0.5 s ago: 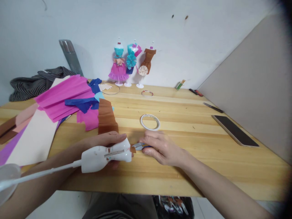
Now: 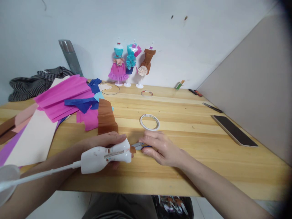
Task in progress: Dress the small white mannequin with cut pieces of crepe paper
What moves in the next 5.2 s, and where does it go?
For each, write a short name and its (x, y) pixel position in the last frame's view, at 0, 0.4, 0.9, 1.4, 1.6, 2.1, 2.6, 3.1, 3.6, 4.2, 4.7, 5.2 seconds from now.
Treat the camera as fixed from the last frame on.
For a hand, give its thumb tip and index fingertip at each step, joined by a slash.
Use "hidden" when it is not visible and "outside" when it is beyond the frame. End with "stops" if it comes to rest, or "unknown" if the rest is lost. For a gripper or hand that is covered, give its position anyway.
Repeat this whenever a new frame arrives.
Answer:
small white mannequin on a stand: (99, 158) (99, 159) (99, 158) (103, 154) (104, 157) (103, 152) (109, 147) (120, 192) (145, 107) (147, 103) (142, 87) (140, 98)
blue-handled thread snips: (142, 146) (143, 146) (144, 146) (147, 146) (147, 147) (154, 134) (151, 130) (150, 133) (217, 71) (185, 57) (162, 67) (168, 69)
left hand: (127, 135)/(130, 154) (125, 137)/(126, 155) (128, 136)/(130, 156) (126, 127)/(124, 152) (129, 129)/(123, 155) (123, 123)/(130, 142) (109, 111)/(126, 116) (131, 142)/(147, 126) (175, 99)/(158, 66) (171, 95)/(160, 70) (158, 91)/(145, 61) (151, 88)/(147, 79)
right hand: (143, 151)/(137, 146) (143, 151)/(138, 147) (144, 151)/(140, 146) (140, 145)/(134, 138) (140, 144)/(132, 142) (144, 133)/(148, 140) (142, 131)/(152, 134) (141, 140)/(152, 139) (186, 71)/(169, 76) (170, 57)/(153, 68) (155, 71)/(149, 69) (164, 70)/(153, 71)

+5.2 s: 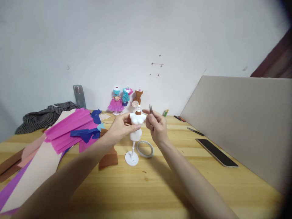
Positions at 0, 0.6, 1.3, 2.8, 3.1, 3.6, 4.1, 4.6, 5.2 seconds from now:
small white mannequin on a stand: (136, 131) (136, 131) (139, 132) (139, 125) stops
blue-handled thread snips: (151, 112) (142, 151) (137, 148) (141, 147) (146, 152) (152, 155) stops
short brown crepe paper strip: (108, 153) (108, 153) (108, 153) (103, 137) (113, 139) (130, 155) (132, 161) (136, 159) (134, 149)
left hand: (142, 126)/(139, 118) (141, 126)/(139, 119) (139, 131)/(138, 123) (97, 128)/(96, 129) (106, 135)/(107, 136) (109, 136)/(120, 137) (113, 138)/(125, 144) (125, 152)/(125, 148) (120, 150)/(118, 145)
right hand: (148, 114)/(143, 112) (140, 152)/(140, 153) (130, 154)/(130, 152) (143, 148)/(138, 145) (137, 152)/(138, 154) (142, 157)/(143, 156) (144, 152)/(144, 152) (145, 148)/(143, 142) (148, 142)/(149, 134)

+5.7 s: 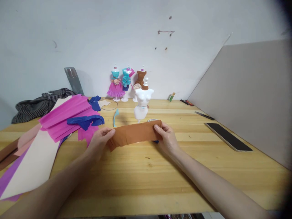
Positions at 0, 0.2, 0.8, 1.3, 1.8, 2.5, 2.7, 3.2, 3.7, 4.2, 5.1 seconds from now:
short brown crepe paper strip: (135, 134) (133, 135) (139, 142) (126, 148) (122, 143) (125, 139) (125, 139) (123, 137) (111, 142) (111, 128) (94, 122)
left hand: (118, 130)/(114, 135) (117, 129)/(116, 133) (127, 150)/(125, 143) (123, 155)/(123, 152) (117, 136)/(117, 136) (115, 137)/(114, 132) (114, 135)/(114, 130) (115, 132)/(114, 130) (116, 141)/(116, 142) (127, 158)/(131, 141) (119, 147)/(123, 144)
right hand: (154, 125)/(152, 124) (154, 125)/(152, 125) (150, 129)/(151, 129) (142, 142)/(143, 143) (146, 133)/(145, 133) (149, 130)/(150, 131) (149, 130)/(149, 131) (150, 129)/(150, 129) (145, 138)/(144, 141) (137, 156)/(129, 149) (131, 127)/(133, 132)

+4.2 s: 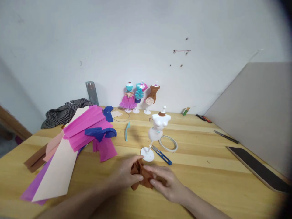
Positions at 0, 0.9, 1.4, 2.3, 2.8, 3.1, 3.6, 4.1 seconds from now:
small white mannequin on a stand: (156, 131) (151, 125) (153, 129) stops
short brown crepe paper strip: (142, 174) (124, 160) (128, 143) (127, 135) stops
folded bright pink crepe paper: (84, 127) (84, 127) (84, 127) (84, 127) (95, 126) (104, 133) (107, 129) hidden
left hand: (139, 178)/(143, 160) (132, 165)/(135, 162) (131, 150)/(132, 144) (125, 125)/(121, 118) (110, 126)/(108, 126) (122, 141)/(119, 126) (109, 127)/(110, 126) unknown
right hand: (151, 180)/(142, 171) (144, 144)/(145, 149) (145, 146)/(147, 151) stops

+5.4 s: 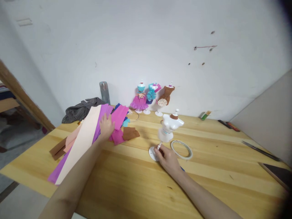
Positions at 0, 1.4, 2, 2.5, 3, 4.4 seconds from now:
long cream crepe paper sheet: (83, 140) hidden (97, 132) (116, 149) (155, 153) (169, 166)

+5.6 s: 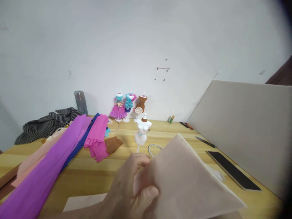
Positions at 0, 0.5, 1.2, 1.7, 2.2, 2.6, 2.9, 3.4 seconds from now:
small white mannequin on a stand: (142, 135) (142, 135) (142, 135) (142, 135) (142, 135) (142, 135) (140, 135) (144, 127)
long cream crepe paper sheet: (171, 189) (150, 166) (117, 155) (111, 168) (101, 184) (102, 202) (97, 192) (103, 183)
left hand: (155, 193)/(152, 161) (140, 161)/(149, 154) (101, 127)/(109, 131) (111, 143)/(108, 153) (118, 156)/(120, 158) (127, 180)/(123, 185) (132, 171)/(130, 173) (135, 169)/(135, 170)

